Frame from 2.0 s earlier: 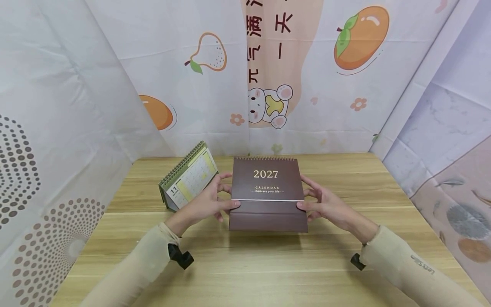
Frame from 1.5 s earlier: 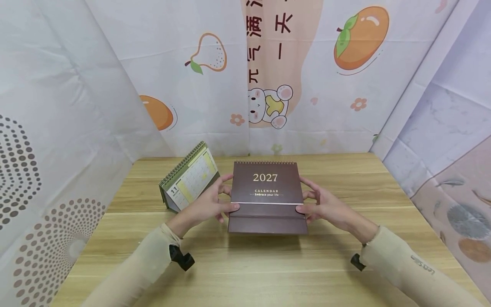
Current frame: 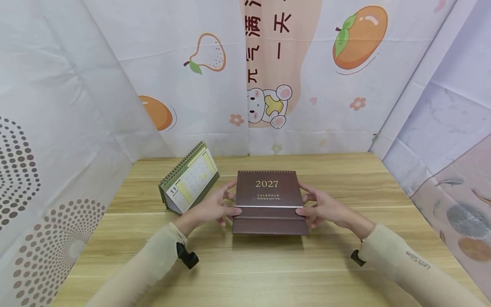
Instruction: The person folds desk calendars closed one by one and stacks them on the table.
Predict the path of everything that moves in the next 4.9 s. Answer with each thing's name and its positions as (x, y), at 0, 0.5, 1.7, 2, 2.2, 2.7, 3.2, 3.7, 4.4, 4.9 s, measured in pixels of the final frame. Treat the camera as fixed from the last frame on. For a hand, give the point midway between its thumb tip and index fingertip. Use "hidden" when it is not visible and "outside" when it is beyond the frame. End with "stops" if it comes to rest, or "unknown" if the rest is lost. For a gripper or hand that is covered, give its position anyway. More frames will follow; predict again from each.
left hand: (237, 197) (238, 200) (241, 208) (240, 209) (240, 212) (239, 217) stops
right hand: (297, 198) (298, 201) (297, 208) (296, 211) (295, 213) (296, 217) (294, 217) (294, 216) (293, 213) (293, 209)

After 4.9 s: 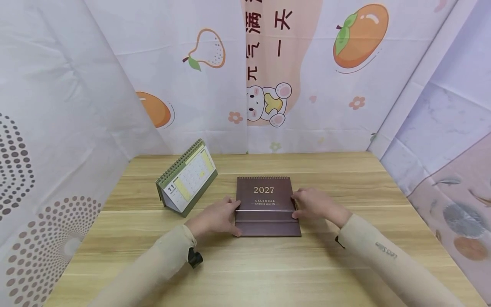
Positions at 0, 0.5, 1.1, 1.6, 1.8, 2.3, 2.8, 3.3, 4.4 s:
left hand: (238, 219) (226, 215) (195, 188) (161, 175) (152, 179) (146, 191) (153, 192) (153, 192) (157, 192)
right hand: (292, 207) (283, 192) (258, 170) (221, 145) (208, 137) (197, 137) (190, 145) stops

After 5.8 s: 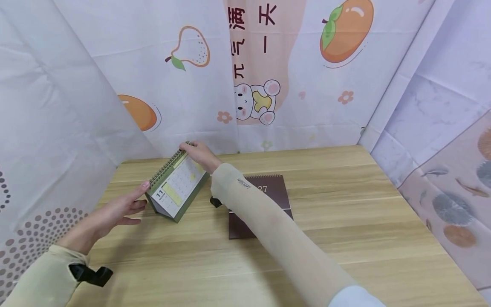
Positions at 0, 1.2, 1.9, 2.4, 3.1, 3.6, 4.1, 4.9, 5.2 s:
green 2027 desk calendar: (178, 183) (176, 182) (173, 178) (173, 178) (172, 176) stops
left hand: (143, 187) (140, 178) (137, 177) (142, 176) stops

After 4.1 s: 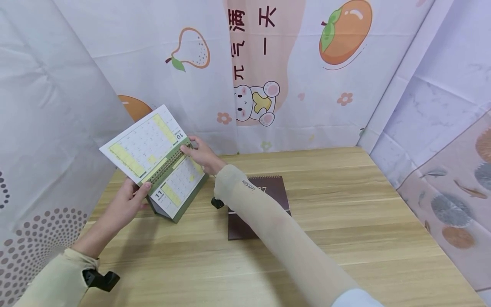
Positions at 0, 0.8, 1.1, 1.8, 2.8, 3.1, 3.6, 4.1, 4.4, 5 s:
green 2027 desk calendar: (170, 175) (171, 175) (172, 174) (172, 174) (177, 177) (177, 177) (177, 177) (178, 179) (180, 178) (184, 177)
left hand: (144, 177) (144, 176) (144, 176) (144, 176) (141, 184) (142, 183) (141, 184) (144, 189) (148, 192) (155, 199)
right hand: (178, 142) (179, 143) (180, 144) (180, 144) (183, 138) (183, 133) (188, 129) (194, 127) (200, 128) (201, 142)

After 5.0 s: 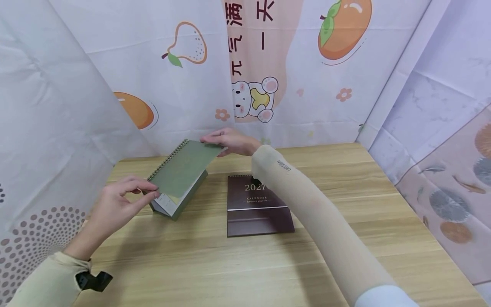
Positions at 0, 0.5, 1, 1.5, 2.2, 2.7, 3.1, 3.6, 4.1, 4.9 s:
left hand: (152, 197) (157, 201) (156, 205) (157, 206) (156, 209) (155, 213) (156, 215) (157, 215) stops
right hand: (199, 139) (197, 149) (195, 151) (195, 151) (194, 151) (193, 152) (190, 153) (190, 154) (188, 156) (189, 159)

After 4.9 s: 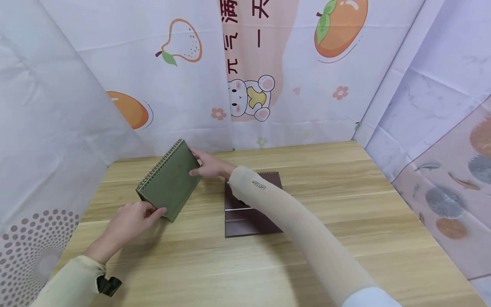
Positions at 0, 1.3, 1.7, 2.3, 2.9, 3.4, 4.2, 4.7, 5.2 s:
green 2027 desk calendar: (170, 180) (170, 179) (170, 179) (171, 179) (173, 169) (196, 157) (240, 156) (252, 161) (251, 164)
left hand: (155, 219) (162, 225) (163, 225) (165, 224) (156, 210) (171, 192) (207, 190) (216, 193) (216, 194)
right hand: (185, 159) (186, 167) (189, 167) (192, 168) (201, 163) (229, 161) (274, 167) (283, 173) (282, 175)

